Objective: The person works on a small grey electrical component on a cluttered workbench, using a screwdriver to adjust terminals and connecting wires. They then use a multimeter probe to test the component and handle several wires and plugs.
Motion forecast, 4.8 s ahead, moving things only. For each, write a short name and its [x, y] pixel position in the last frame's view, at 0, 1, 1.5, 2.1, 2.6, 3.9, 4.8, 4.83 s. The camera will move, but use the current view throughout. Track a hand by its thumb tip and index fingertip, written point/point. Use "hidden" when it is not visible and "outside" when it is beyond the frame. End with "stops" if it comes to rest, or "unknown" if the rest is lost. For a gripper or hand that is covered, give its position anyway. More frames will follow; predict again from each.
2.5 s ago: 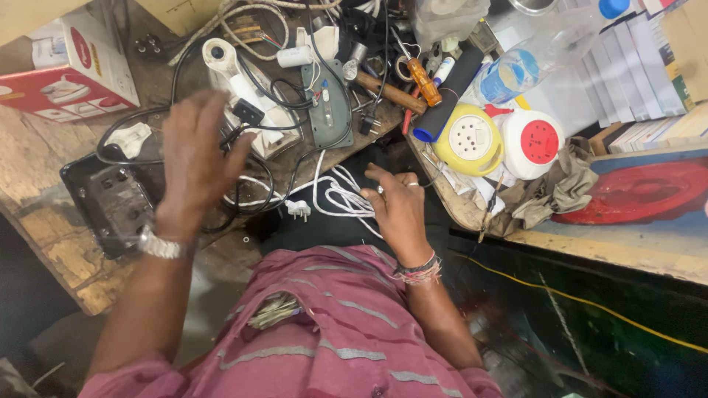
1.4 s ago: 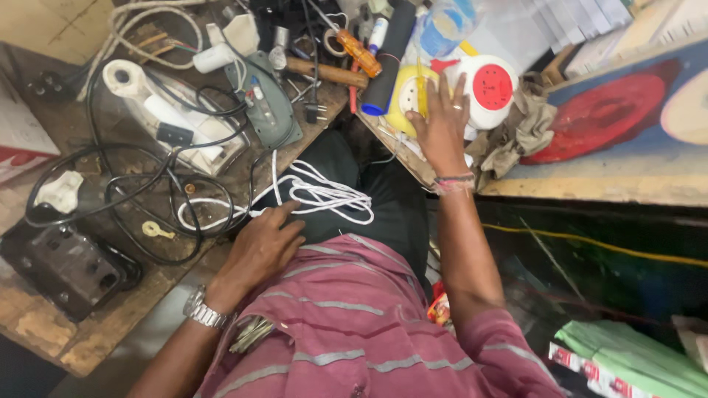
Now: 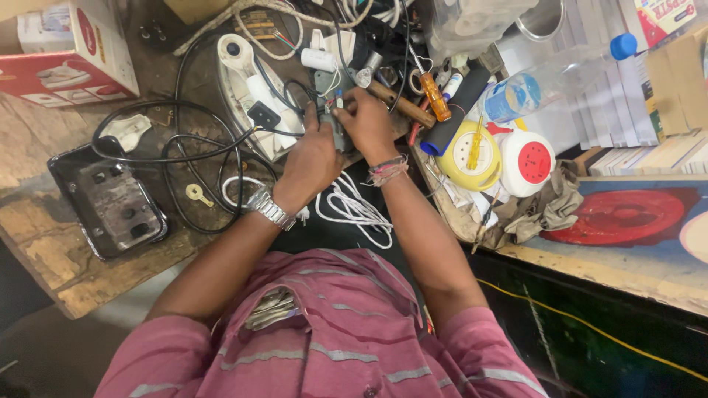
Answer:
grey electrical component: [332, 107] [329, 125] [332, 108] [329, 112] [334, 112] [336, 98] [330, 102] [330, 102]
white cylindrical capacitor with wires: [317, 60] [302, 62] [313, 59] [313, 59] [307, 60] hidden hidden hidden
left hand: [337, 154]/[323, 115] [332, 164]/[335, 136] [331, 170]/[335, 133] [332, 175]/[335, 132] [330, 178]/[335, 130] [322, 96]/[323, 90] [310, 67]/[313, 66] [309, 67]/[314, 66]
right hand: [335, 113]/[346, 96] [305, 86]/[304, 82] [334, 88]/[335, 83] [324, 84]/[325, 80] [326, 62]/[323, 44] [344, 77]/[345, 70] [329, 83]/[334, 65] [329, 83]/[334, 65]

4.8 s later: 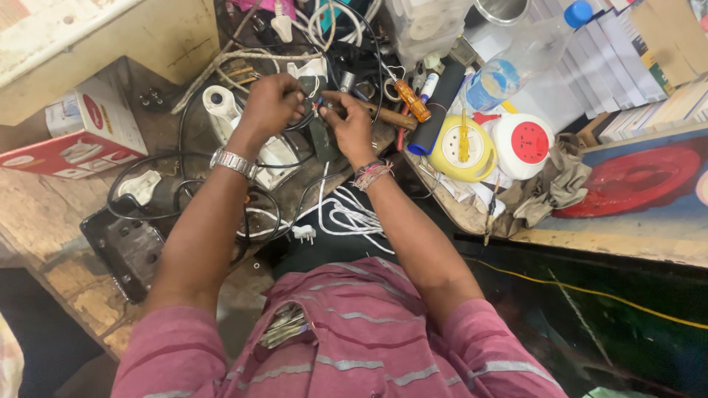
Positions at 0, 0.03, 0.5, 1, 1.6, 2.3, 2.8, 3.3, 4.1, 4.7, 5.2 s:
grey electrical component: [321, 124] [321, 125] [318, 123] [313, 111] [314, 114] [313, 122] [316, 137] [318, 138] [326, 131] stops
white cylindrical capacitor with wires: hidden hidden hidden hidden [307, 82] [307, 82] [307, 82] [307, 82] [307, 82] [307, 82] [312, 69]
left hand: [299, 96]/[302, 94] [298, 96]/[302, 94] [298, 99]/[304, 97] [304, 99]/[301, 95] [301, 100]/[297, 101] [305, 113]/[300, 101] [269, 69]/[266, 66] [306, 118]/[309, 104] [319, 111]/[315, 98] [323, 116]/[321, 105] [324, 112]/[323, 99]
right hand: [318, 107]/[320, 89] [318, 107]/[320, 90] [309, 108]/[312, 90] [315, 105]/[315, 97] [316, 110]/[317, 103] [313, 110]/[314, 102] [318, 125]/[321, 122] [316, 106]/[316, 102] [322, 115]/[331, 103] [341, 113]/[340, 108] [341, 96]/[331, 94]

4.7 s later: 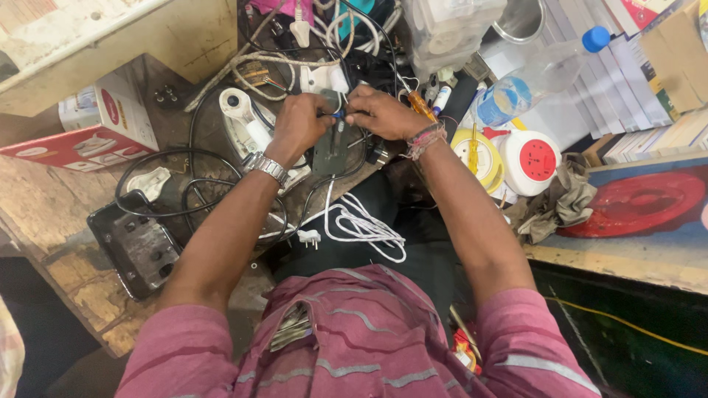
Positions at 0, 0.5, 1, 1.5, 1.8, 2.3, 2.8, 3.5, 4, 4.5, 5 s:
grey electrical component: [333, 138] [333, 138] [332, 131] [334, 127] [334, 128] [334, 128] [334, 131] [334, 128] [320, 111] [321, 121] [322, 122]
white cylindrical capacitor with wires: [337, 80] [331, 77] [336, 79] [351, 105] [353, 107] [328, 76] [342, 79] stops
left hand: [332, 121]/[331, 110] [333, 117]/[334, 105] [329, 117]/[330, 106] [330, 109]/[330, 101] [330, 110]/[329, 101] [329, 113]/[331, 99] [328, 115]/[328, 107] [315, 100]/[311, 95] [310, 104]/[308, 103] [309, 95]/[300, 101] [305, 102]/[306, 101]
right hand: [350, 120]/[350, 114] [352, 102]/[342, 100] [342, 101]/[348, 95] [351, 93]/[346, 88] [350, 92]/[342, 83] [346, 93]/[348, 90] [366, 54]/[364, 46] [353, 114]/[358, 101] [317, 112]/[319, 95] [319, 107]/[320, 99] [320, 108]/[321, 102]

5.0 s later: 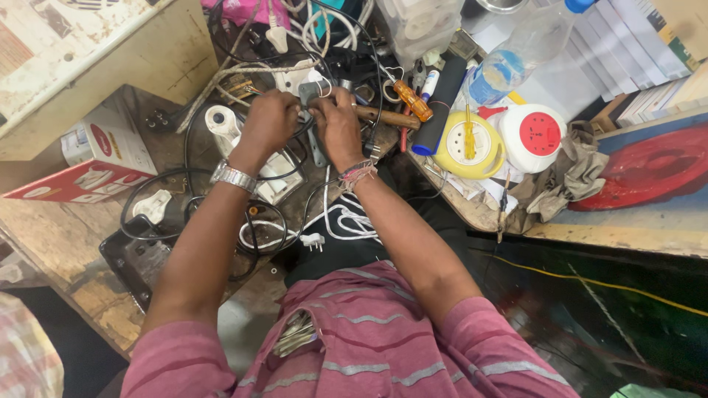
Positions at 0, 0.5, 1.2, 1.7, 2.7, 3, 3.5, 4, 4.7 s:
white cylindrical capacitor with wires: [306, 73] [306, 73] [306, 73] [306, 73] [306, 73] [306, 73] [306, 73] [295, 114] hidden
left hand: [297, 106]/[298, 104] [295, 108]/[296, 117] [311, 111]/[303, 110] [306, 112]/[302, 127] [304, 136]/[294, 128] [302, 130]/[299, 127] [301, 115]/[302, 127] [299, 120]/[299, 94] [319, 123]/[314, 115]
right hand: [313, 110]/[312, 104] [311, 112]/[309, 100] [314, 110]/[315, 101] [314, 114]/[311, 105] [316, 125]/[311, 115] [314, 126]/[313, 116] [313, 122]/[312, 112] [316, 119]/[312, 109] [324, 119]/[320, 110]

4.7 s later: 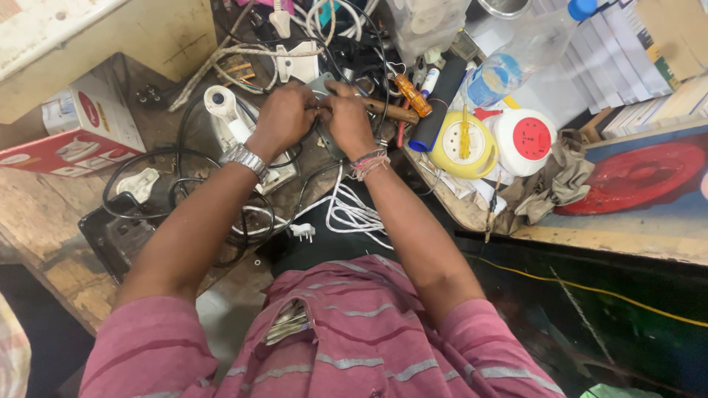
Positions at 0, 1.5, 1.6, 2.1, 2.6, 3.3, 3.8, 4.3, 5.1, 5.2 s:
grey electrical component: [323, 114] [317, 100] [317, 99] [314, 87] [311, 90] [314, 87] [319, 91] [318, 97] [325, 114] [325, 114]
left hand: [314, 113]/[309, 105] [302, 114]/[293, 118] [309, 108]/[302, 115] [302, 94]/[303, 104] [298, 101]/[293, 103] [238, 58]/[235, 62] [307, 94]/[307, 84] [287, 88]/[289, 80] [301, 87]/[302, 80] [303, 90]/[305, 83]
right hand: [320, 110]/[316, 100] [318, 122]/[318, 106] [314, 118]/[320, 105] [312, 103]/[318, 81] [307, 97]/[310, 85] [312, 97]/[317, 87] [316, 99]/[317, 88] [313, 105]/[316, 94] [321, 100]/[321, 96] [320, 101]/[320, 97]

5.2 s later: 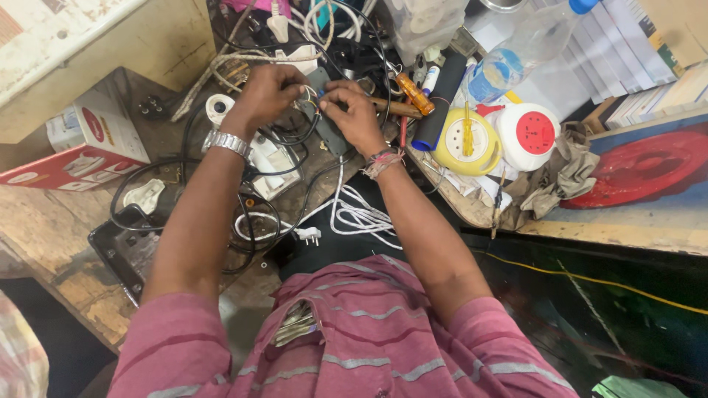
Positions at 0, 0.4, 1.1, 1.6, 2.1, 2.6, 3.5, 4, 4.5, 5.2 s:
left hand: [303, 92]/[304, 86] [289, 80]/[287, 69] [317, 100]/[299, 81] [324, 101]/[311, 90] [330, 100]/[325, 87] [325, 101]/[324, 92] stops
right hand: [321, 103]/[320, 99] [315, 98]/[317, 92] [326, 86]/[322, 64] [332, 85]/[333, 75] [329, 84]/[328, 80] [315, 79]/[332, 105] [321, 85]/[332, 106] [334, 82]/[349, 99] [331, 94]/[338, 91] [326, 87]/[331, 104]

